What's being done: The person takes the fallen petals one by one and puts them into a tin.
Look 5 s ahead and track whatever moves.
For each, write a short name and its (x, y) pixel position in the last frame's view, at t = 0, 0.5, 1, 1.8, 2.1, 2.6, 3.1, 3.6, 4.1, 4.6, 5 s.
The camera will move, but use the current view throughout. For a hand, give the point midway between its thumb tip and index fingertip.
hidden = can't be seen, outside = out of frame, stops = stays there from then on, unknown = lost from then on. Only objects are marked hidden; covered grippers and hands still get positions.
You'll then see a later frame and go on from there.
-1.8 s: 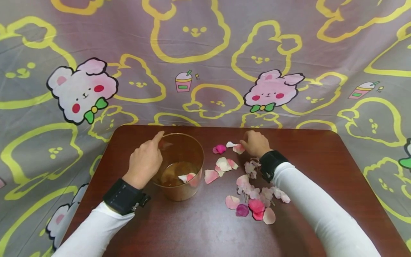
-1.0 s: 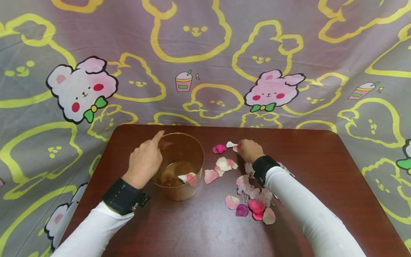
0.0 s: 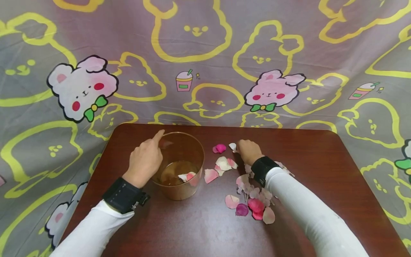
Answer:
pink petal with white base: (236, 151) (235, 145) (232, 142) (222, 142) (218, 141) (212, 140) (205, 139) (194, 147) (190, 153) (187, 168) (187, 168)
small white petal: (232, 146) (232, 147) (230, 155) stops
right hand: (228, 151) (229, 144) (225, 143) (214, 143) (212, 142) (207, 141) (200, 140) (190, 148) (185, 155) (183, 154) (186, 148)

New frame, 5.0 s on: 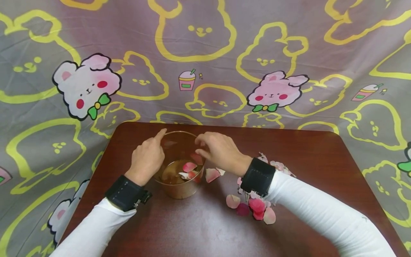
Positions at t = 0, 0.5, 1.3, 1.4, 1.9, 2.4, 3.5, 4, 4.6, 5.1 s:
small white petal: (232, 154) (232, 154) (232, 154) (232, 154) (233, 154) (234, 154) (223, 141) (217, 140) (203, 140) (193, 152)
right hand: (188, 148) (202, 134) (223, 145) (222, 147) (223, 151) (228, 152) (216, 140) (209, 139) (195, 140) (186, 151)

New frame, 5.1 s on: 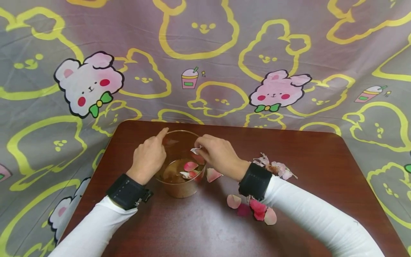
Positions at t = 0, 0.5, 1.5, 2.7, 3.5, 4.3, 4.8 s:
small white petal: (195, 151) (196, 172) hidden hidden hidden hidden hidden
large cream petal: (226, 163) (226, 163) (226, 163) (226, 163) (222, 152) (217, 140) (211, 138)
right hand: (188, 150) (185, 150) (195, 138) (218, 156) (214, 145) (210, 135) (204, 132)

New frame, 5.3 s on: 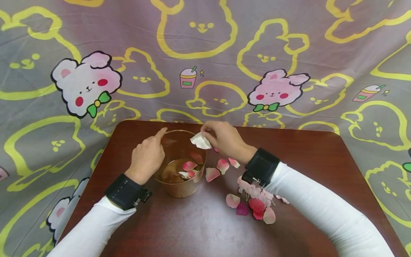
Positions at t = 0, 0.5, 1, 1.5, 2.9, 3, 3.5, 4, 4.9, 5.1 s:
large cream petal: (200, 141) (189, 156) (185, 173) stops
pale pink petal: (212, 173) (212, 173) (212, 173) (212, 173) (212, 173) (212, 173) (212, 172) (213, 169) (211, 148) (210, 145)
right hand: (193, 134) (182, 148) (178, 154) (181, 150) (203, 160) (204, 162) (204, 168) (205, 167) (205, 150) (204, 147)

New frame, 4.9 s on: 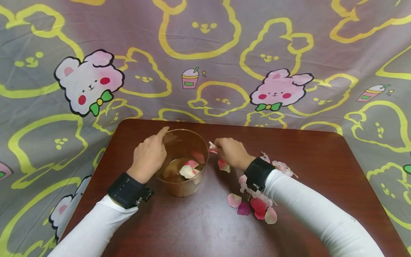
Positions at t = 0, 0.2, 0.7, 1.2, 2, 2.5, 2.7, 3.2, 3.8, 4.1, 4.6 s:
pale pink petal: (213, 148) (212, 144) (209, 135) (201, 136) (193, 149) (187, 169) hidden hidden hidden hidden hidden
right hand: (207, 149) (206, 146) (204, 137) (196, 138) (188, 149) (187, 151) (187, 151) (194, 139) (219, 144) (225, 155) (227, 160)

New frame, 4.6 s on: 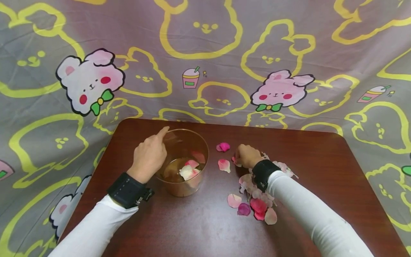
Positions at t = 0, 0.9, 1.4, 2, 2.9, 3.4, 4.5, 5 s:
narrow pink and cream petal: (236, 161) (231, 151) (226, 142) (220, 140) (207, 141) (198, 151) (179, 185) (179, 185)
right hand: (227, 160) (221, 149) (216, 141) (210, 138) (197, 140) (190, 149) (195, 138) (215, 147)

